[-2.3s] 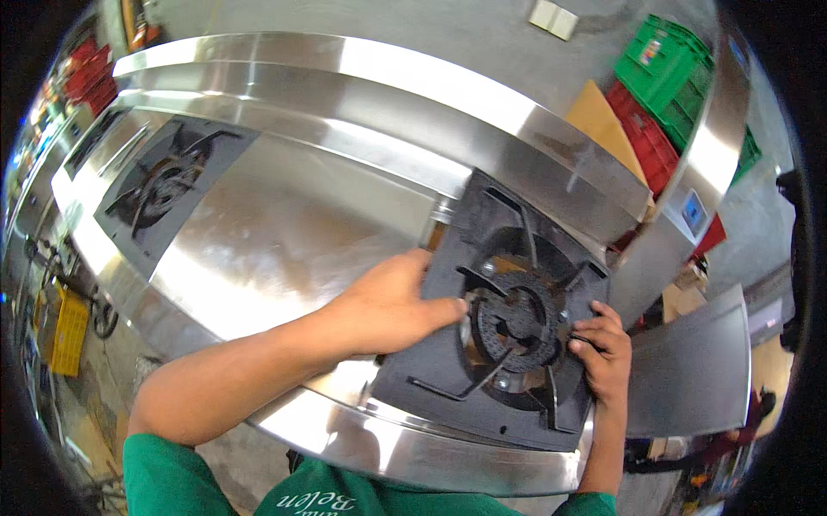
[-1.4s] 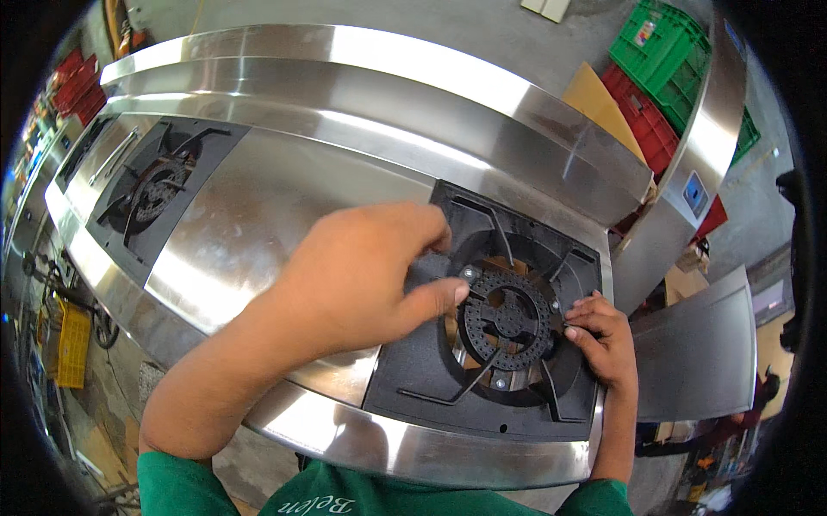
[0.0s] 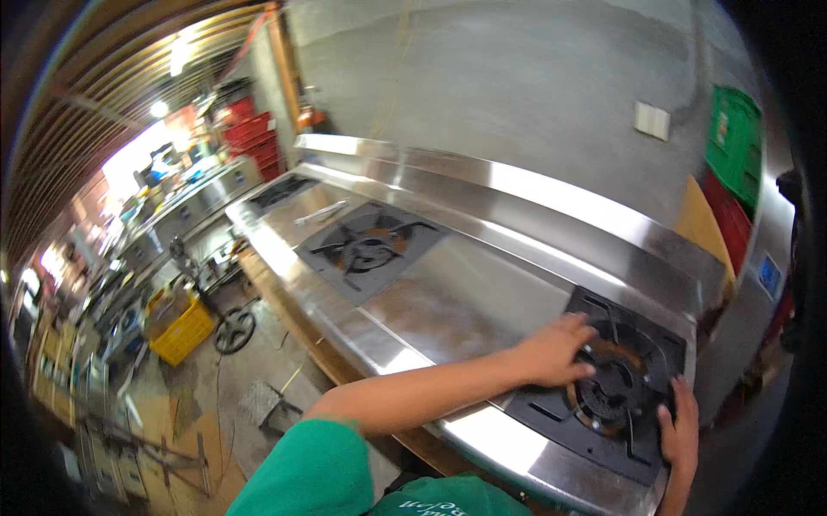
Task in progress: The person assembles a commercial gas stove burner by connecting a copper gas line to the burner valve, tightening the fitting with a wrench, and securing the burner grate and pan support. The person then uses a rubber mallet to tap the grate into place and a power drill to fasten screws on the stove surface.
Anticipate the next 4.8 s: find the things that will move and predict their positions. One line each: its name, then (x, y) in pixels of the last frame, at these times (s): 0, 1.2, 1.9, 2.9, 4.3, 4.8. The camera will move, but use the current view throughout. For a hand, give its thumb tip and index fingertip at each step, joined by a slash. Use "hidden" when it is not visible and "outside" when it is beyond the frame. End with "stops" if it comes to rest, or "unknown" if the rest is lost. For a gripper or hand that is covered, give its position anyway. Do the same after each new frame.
left hand: (586, 370)/(587, 328) (538, 363)/(548, 336) (560, 330)/(573, 327) (282, 355)/(283, 351) (422, 414)/(423, 415) (362, 470)/(363, 476)
right hand: (658, 408)/(676, 381) (674, 304)/(675, 292) (684, 379)/(690, 343) (641, 421)/(645, 402) (468, 436)/(472, 365) (365, 415)/(370, 388)

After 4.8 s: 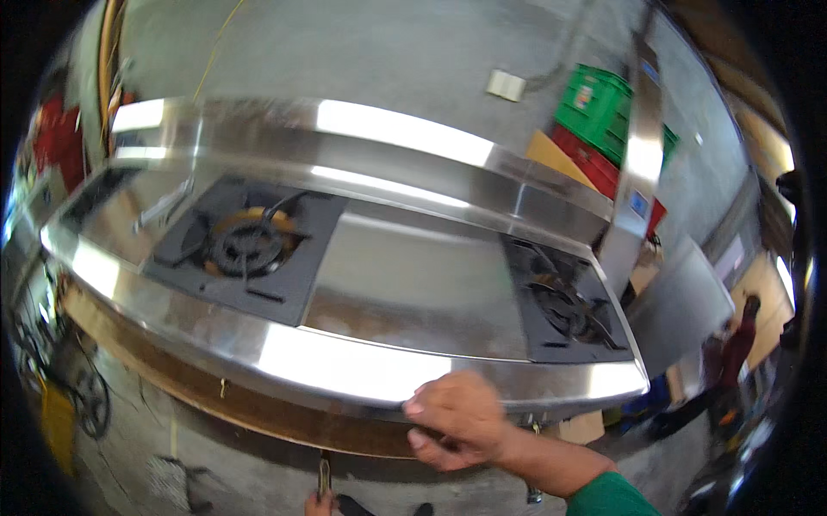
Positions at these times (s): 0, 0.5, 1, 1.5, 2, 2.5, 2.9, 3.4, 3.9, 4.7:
black rubber mallet with orange handle: (324, 477) (405, 492) (655, 389) (634, 340) (719, 248) (623, 131) (552, 162) (591, 252) (506, 443) (352, 452)
left hand: (325, 487)/(328, 492) outside (550, 333)/(525, 292) (540, 308)/(510, 289) (520, 291)/(501, 274) (492, 293)/(478, 273) (501, 293)/(488, 269) (495, 291)/(476, 271) (482, 428)/(493, 402) outside
right hand: (399, 441)/(391, 406) (382, 502)/(370, 505) (643, 417)/(642, 398) (647, 344)/(647, 333) (715, 287)/(704, 284) (621, 179)/(610, 179) (559, 185)/(560, 193) (603, 269)/(602, 269) (516, 467)/(510, 456) (373, 475)/(386, 476)

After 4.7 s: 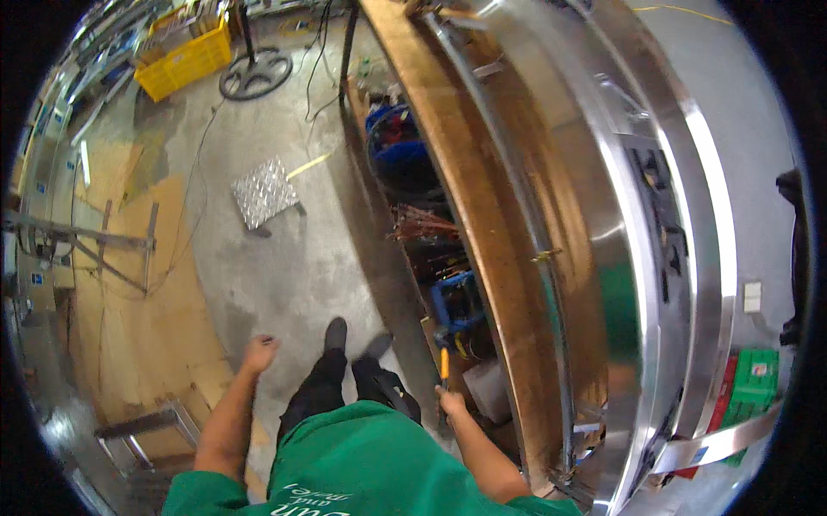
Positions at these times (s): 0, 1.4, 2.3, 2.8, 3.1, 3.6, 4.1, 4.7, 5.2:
left hand: (276, 341)/(271, 339) (349, 34)/(345, 39) outside unknown
right hand: (433, 384)/(435, 393) (403, 74)/(412, 64) (381, 92)/(400, 76) outside/(361, 8) outside unknown

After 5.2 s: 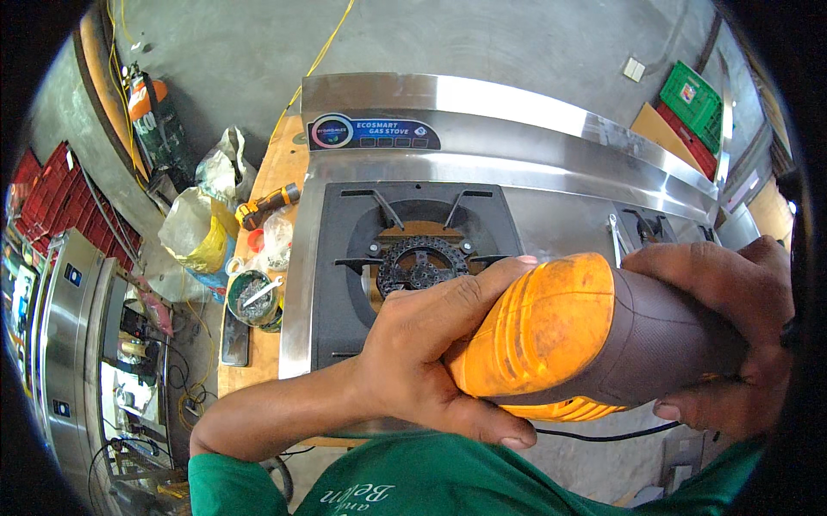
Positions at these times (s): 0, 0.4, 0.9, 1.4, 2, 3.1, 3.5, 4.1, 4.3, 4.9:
orange corded Ingco power drill: (581, 338) (609, 340) (604, 402) (623, 400) hidden (476, 70) (459, 92) (470, 90) stops
left hand: (511, 450)/(520, 264) (602, 447)/(649, 152) (636, 443)/(661, 378) (651, 395)/(658, 333) (656, 398)/(646, 350) (468, 5)/(469, 23) (450, 29)/(455, 44) (462, 27)/(462, 42) stops
right hand: (675, 421)/(671, 269) (652, 435)/(612, 296) (671, 438)/(657, 350) (678, 364)/(669, 315) (661, 349)/(653, 316) (532, 68)/(520, 53) (512, 84)/(500, 72) (525, 86)/(506, 70) stops

